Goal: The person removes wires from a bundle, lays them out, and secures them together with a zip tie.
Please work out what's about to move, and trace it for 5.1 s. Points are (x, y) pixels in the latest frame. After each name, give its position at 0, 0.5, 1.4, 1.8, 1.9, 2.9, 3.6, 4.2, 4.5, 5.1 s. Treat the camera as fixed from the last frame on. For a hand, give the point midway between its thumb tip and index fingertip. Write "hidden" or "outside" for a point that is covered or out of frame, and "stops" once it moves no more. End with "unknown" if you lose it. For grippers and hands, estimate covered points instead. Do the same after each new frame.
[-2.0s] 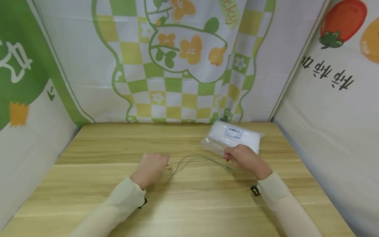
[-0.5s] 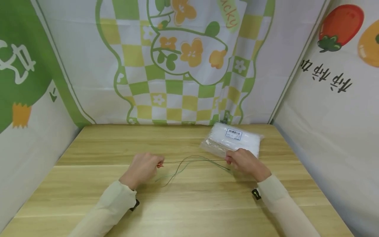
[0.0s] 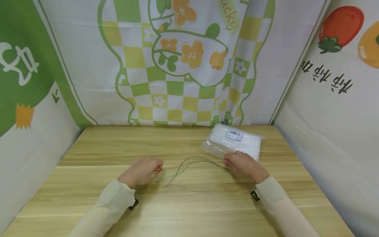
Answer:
bundle of colored wires: (158, 170) (156, 169) (163, 170) (168, 169) (171, 170) (187, 172) (190, 176) (183, 168) (180, 168) (169, 171)
red-orange wire: hidden hidden hidden hidden hidden hidden (192, 176) (193, 169) (195, 164) (197, 164)
left hand: (154, 169) (153, 170) (160, 171) (165, 171) (167, 171) (180, 173) (183, 174) (177, 172) (175, 169) (169, 173)
right hand: (220, 163) (221, 164) (218, 164) (211, 165) (209, 166) (192, 175) (188, 177) (199, 168) (208, 163) (223, 160)

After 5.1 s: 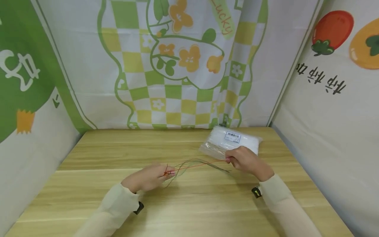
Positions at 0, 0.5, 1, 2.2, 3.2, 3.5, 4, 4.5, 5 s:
bundle of colored wires: (168, 172) (154, 171) (152, 175) (147, 175) (146, 172) (148, 172) (147, 174) (144, 172) (151, 168)
left hand: (168, 175) (158, 171) (152, 174) (143, 175) (143, 174) (143, 174) (145, 176) (141, 174) (148, 170)

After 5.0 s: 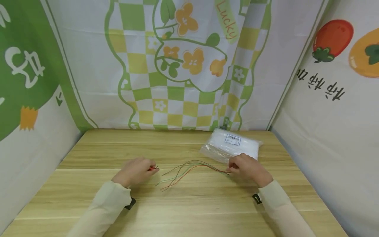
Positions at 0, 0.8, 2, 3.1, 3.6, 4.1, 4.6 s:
bundle of colored wires: (152, 168) (169, 168) (188, 177) (174, 175) (152, 172) (145, 174) (148, 171)
left hand: (149, 170) (166, 170) (183, 179) (172, 175) (154, 172) (149, 175) (147, 171)
right hand: (223, 169) (206, 172) (188, 175) (208, 165) (223, 162) (226, 165) (227, 167)

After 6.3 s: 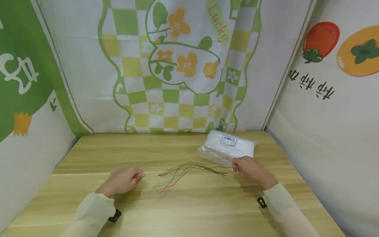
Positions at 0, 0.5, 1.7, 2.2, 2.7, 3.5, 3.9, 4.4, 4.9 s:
bundle of colored wires: (136, 176) (141, 177) (170, 175) (181, 178) (180, 177) (173, 178) (177, 178) (179, 182) (167, 183)
orange wire: hidden hidden hidden (186, 175) (188, 174) (192, 171) (189, 174) (195, 172) (197, 169)
left hand: (138, 176) (143, 179) (169, 177) (178, 179) (176, 179) (172, 179) (176, 180) (177, 183) (166, 184)

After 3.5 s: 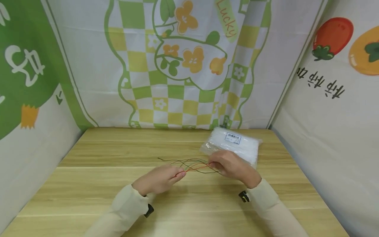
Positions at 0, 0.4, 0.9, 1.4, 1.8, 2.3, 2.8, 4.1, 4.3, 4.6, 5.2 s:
bundle of colored wires: (177, 174) (181, 174) (184, 179) (172, 179) (167, 170) (160, 174) (158, 174) (162, 175) (159, 175) (157, 175) (151, 174)
left hand: (176, 176) (180, 176) (181, 180) (171, 180) (166, 173) (156, 173) (151, 173) (154, 174) (153, 175) stops
right hand: (205, 165) (195, 171) (206, 166) unknown

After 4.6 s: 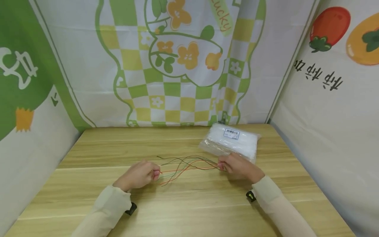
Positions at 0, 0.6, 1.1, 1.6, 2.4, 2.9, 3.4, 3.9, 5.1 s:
bundle of colored wires: (155, 174) (149, 173) (158, 175) (157, 169) (166, 166) (178, 169) (177, 170) (178, 172) (163, 170)
orange wire: (191, 169) (191, 160) (193, 157) (189, 156) stops
red-orange wire: hidden hidden hidden hidden hidden (184, 167) (188, 169) (190, 168) (192, 167)
left hand: (148, 174) (149, 175) (156, 177) (155, 173) (166, 170) (178, 174) (178, 173) (177, 174) (159, 172)
right hand: (216, 165) (216, 164) (214, 161) (205, 164) (189, 166) (181, 168) (189, 170) (190, 171) (210, 165)

